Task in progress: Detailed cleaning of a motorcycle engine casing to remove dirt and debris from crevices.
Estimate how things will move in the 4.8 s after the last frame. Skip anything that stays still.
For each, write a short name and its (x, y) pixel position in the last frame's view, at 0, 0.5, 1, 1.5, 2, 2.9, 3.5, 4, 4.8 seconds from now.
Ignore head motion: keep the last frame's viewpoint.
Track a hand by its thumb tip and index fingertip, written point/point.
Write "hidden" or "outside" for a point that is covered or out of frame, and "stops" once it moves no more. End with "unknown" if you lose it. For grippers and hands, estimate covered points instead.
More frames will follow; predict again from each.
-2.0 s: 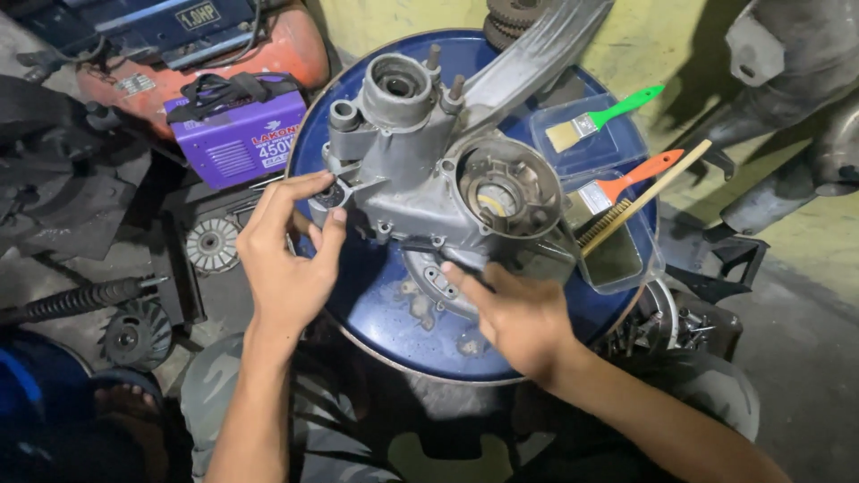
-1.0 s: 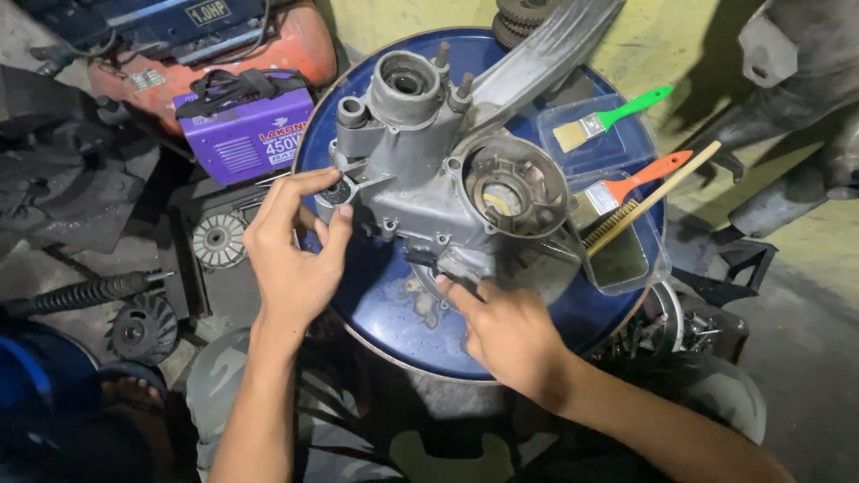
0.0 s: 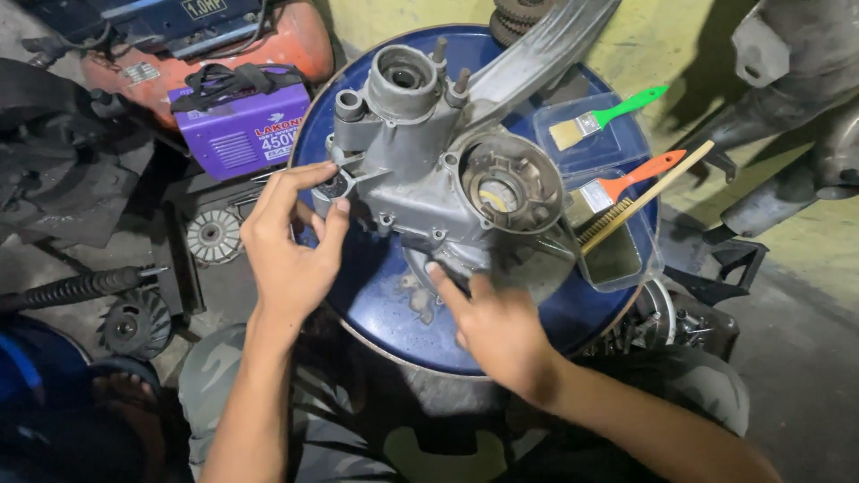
small black detailing brush: (447, 271) (451, 275) (446, 273) (465, 253) (473, 261) (491, 278) (490, 283) (480, 275) (478, 273)
right hand: (459, 322)/(433, 272) (471, 311)/(438, 273) (473, 331)/(446, 278) (470, 275)/(462, 273) (506, 279)/(487, 276) (512, 295)/(498, 290) (521, 294)/(508, 291) (510, 302)/(490, 294) (517, 302)/(499, 292)

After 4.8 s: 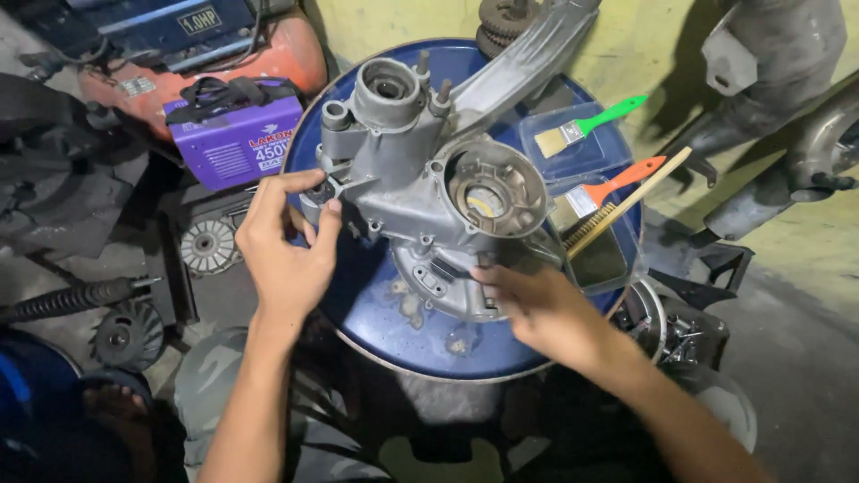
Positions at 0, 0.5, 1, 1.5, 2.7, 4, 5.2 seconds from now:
small black detailing brush: (464, 275) (447, 267) (461, 274) (462, 275) (470, 274) (457, 267) (460, 282)
left hand: (327, 201)/(321, 184) (327, 202)/(322, 183) (326, 200)/(321, 182) (326, 200)/(320, 183) (330, 198)/(315, 169) (376, 231)/(389, 221) (374, 233)/(385, 219)
right hand: (503, 303)/(485, 294) (470, 281)/(463, 279) (485, 292)/(473, 292) (494, 291)/(483, 287) (493, 296)/(483, 284) (475, 285)/(462, 281) (492, 292)/(478, 298)

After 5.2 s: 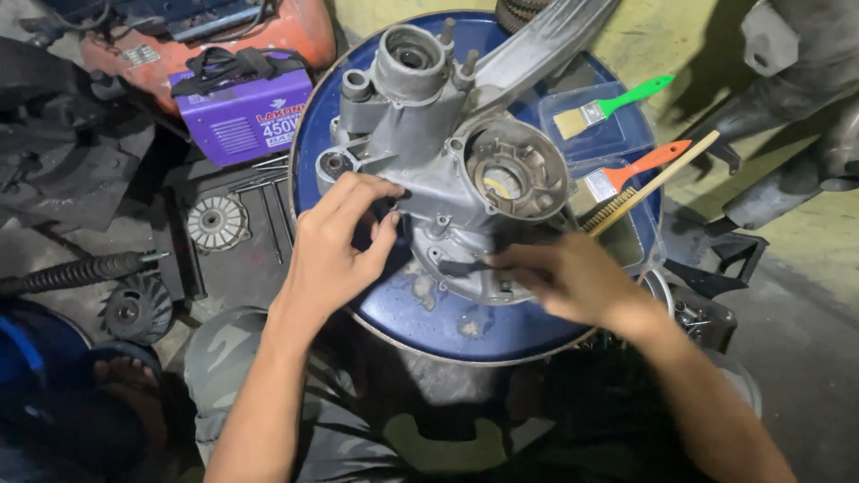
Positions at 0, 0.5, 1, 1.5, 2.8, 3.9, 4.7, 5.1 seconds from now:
small black detailing brush: (476, 266) (486, 260) (476, 257) (473, 254) (486, 280) (484, 283) (483, 277) (480, 277)
right hand: (509, 277)/(495, 282) (523, 268)/(506, 265) (502, 269)/(485, 260) (502, 273)/(485, 266) (519, 332)/(491, 288) (503, 321)/(481, 287) (509, 311)/(480, 282) (491, 306)/(474, 277)

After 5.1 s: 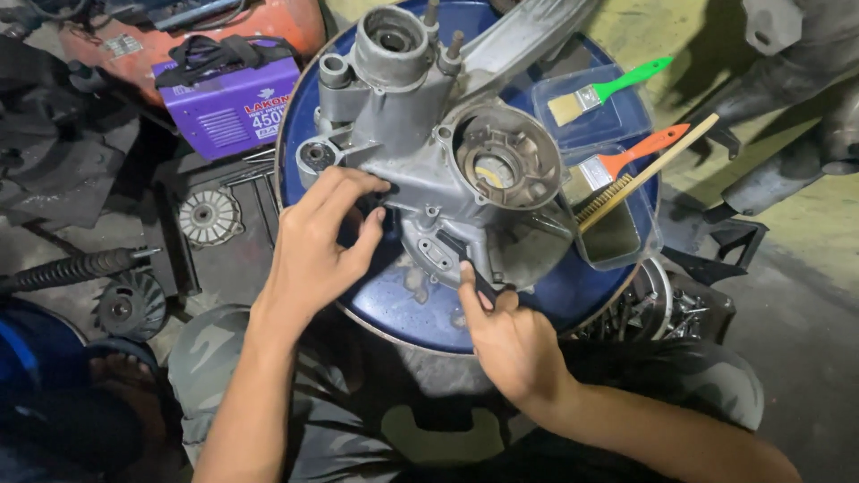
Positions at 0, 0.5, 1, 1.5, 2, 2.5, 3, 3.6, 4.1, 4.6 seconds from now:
small black detailing brush: (471, 268) (482, 280) (478, 270) (482, 254) (506, 236) (475, 231) (673, 220) (564, 233) (513, 235) (490, 231)
right hand: (483, 298)/(465, 268) (514, 353)/(482, 291) (499, 312)/(464, 258) (513, 298)/(472, 254) (548, 264)/(521, 257) (516, 258)/(494, 245) (690, 237)/(657, 216) (606, 262)/(578, 238) (556, 259)/(530, 261) (516, 253)/(495, 243)

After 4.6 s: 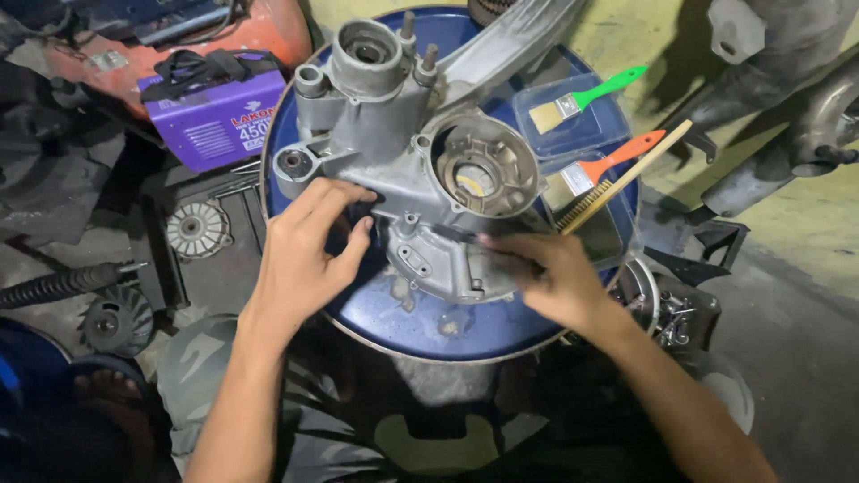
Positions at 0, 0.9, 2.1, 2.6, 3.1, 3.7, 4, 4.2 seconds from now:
small black detailing brush: (472, 239) (500, 242) (490, 242) (465, 250) (491, 238) (464, 268) (463, 271) (445, 262)
left hand: (368, 216)/(375, 202) (359, 220)/(366, 205) (362, 217)/(370, 203) (353, 219)/(361, 201) (350, 219)/(356, 201) (353, 220)/(355, 204) (350, 212)/(358, 199) (344, 212)/(353, 201)
right hand: (499, 260)/(478, 251) (517, 253)/(509, 256) (498, 254)/(488, 254) (493, 267)/(486, 264) (517, 257)/(511, 251) (502, 297)/(479, 281) (490, 283)/(474, 277) (485, 296)/(462, 279)

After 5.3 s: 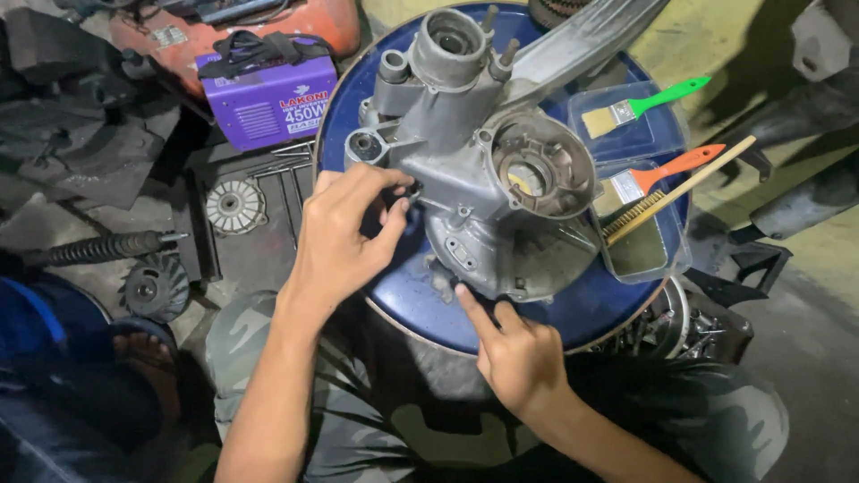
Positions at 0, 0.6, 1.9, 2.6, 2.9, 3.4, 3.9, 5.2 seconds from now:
small black detailing brush: (460, 286) (461, 289) (458, 270) (457, 263) (456, 264) (460, 264) (465, 259) (472, 246)
right hand: (505, 331)/(464, 290) (492, 339)/(462, 298) (459, 265)/(468, 246) (451, 259)/(453, 264) (445, 266)/(451, 270) (452, 266)/(455, 263) (459, 265)/(467, 270) (469, 245)/(470, 250)

